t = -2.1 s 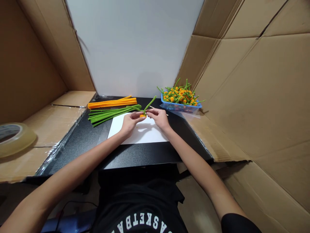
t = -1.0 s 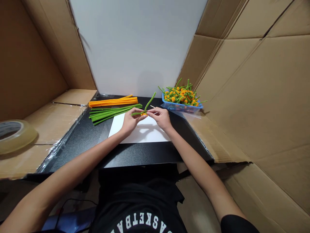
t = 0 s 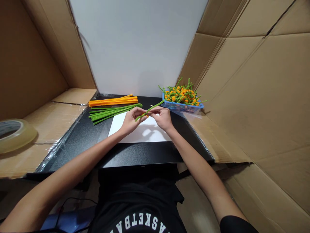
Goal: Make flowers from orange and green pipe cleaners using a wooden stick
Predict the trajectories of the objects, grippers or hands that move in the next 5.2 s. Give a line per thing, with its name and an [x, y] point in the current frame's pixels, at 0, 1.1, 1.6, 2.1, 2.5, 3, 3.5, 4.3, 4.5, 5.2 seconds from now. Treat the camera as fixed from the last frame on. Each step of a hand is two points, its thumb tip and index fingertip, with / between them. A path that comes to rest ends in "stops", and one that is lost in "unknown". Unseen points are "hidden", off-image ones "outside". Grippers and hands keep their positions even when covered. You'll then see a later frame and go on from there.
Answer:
left hand: [149, 118]/[145, 113] [146, 112]/[144, 111] [144, 119]/[148, 118] [146, 114]/[147, 111] [144, 110]/[143, 110] [147, 115]/[144, 113] [146, 117]/[147, 119] [146, 112]/[143, 111] [147, 114]/[144, 112] [149, 118]/[147, 117]
right hand: [146, 112]/[147, 113] [147, 111]/[148, 110] [148, 113]/[150, 112] [149, 109]/[150, 109] [147, 112]/[145, 112] [148, 114]/[145, 115] [147, 119]/[147, 119] [146, 113]/[146, 113] [146, 113]/[147, 113] [148, 110]/[147, 116]

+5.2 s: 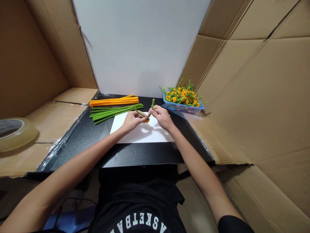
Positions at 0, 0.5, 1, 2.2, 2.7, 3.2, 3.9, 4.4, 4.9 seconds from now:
orange pipe cleaner flower with green stem: [148, 118] [148, 118] [145, 112] [145, 117] [145, 114] [149, 113] [145, 116] [145, 116] [144, 113]
left hand: [150, 119]/[148, 117] [149, 119]/[147, 118] [146, 113]/[144, 112] [145, 120]/[144, 119] [147, 117]/[144, 117] [147, 115]/[145, 115] [144, 119]/[142, 122] [144, 115]/[144, 117] [144, 109]/[141, 113]
right hand: [149, 110]/[148, 116] [156, 104]/[153, 108] [145, 112]/[145, 110] [145, 117]/[144, 117] [145, 118]/[144, 115] [148, 114]/[148, 113] [145, 118]/[142, 118] [144, 117]/[145, 116] [147, 112]/[146, 112]

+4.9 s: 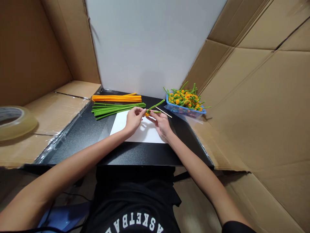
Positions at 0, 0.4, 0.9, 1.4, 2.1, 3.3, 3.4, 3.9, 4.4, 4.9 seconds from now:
left hand: [149, 108]/[145, 112] [150, 110]/[147, 110] [152, 114]/[150, 111] [151, 117]/[148, 114] [149, 116]/[145, 112] [149, 116]/[146, 113] [149, 116]/[147, 114] [150, 115]/[146, 113] [149, 115]/[145, 113] [148, 117]/[148, 115]
right hand: [151, 112]/[150, 111] [150, 112]/[150, 110] [153, 110]/[153, 112] [152, 113]/[148, 110] [151, 115]/[145, 113] [151, 115]/[147, 115] [152, 115]/[148, 115] [151, 115]/[147, 115] [150, 115]/[149, 118] [149, 114]/[152, 119]

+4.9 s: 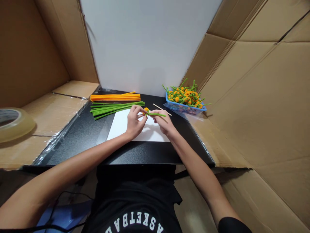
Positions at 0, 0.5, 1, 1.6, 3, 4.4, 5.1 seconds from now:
right hand: [148, 113]/[151, 118] [150, 116]/[152, 115] [150, 112]/[150, 114] [151, 112]/[150, 114] [150, 112]/[149, 113] [149, 111]/[150, 108] [151, 109]/[150, 110]

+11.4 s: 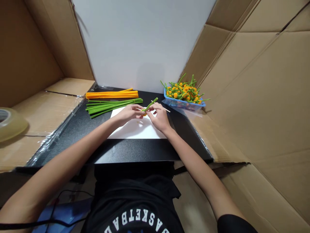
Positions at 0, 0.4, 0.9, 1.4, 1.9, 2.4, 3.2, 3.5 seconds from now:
left hand: [147, 114]/[146, 112] [149, 112]/[145, 109] [148, 108]/[147, 108] [149, 110]/[147, 110] [147, 109]/[143, 108] [147, 107]/[144, 107] [149, 111]/[144, 111] [148, 112]/[144, 112]

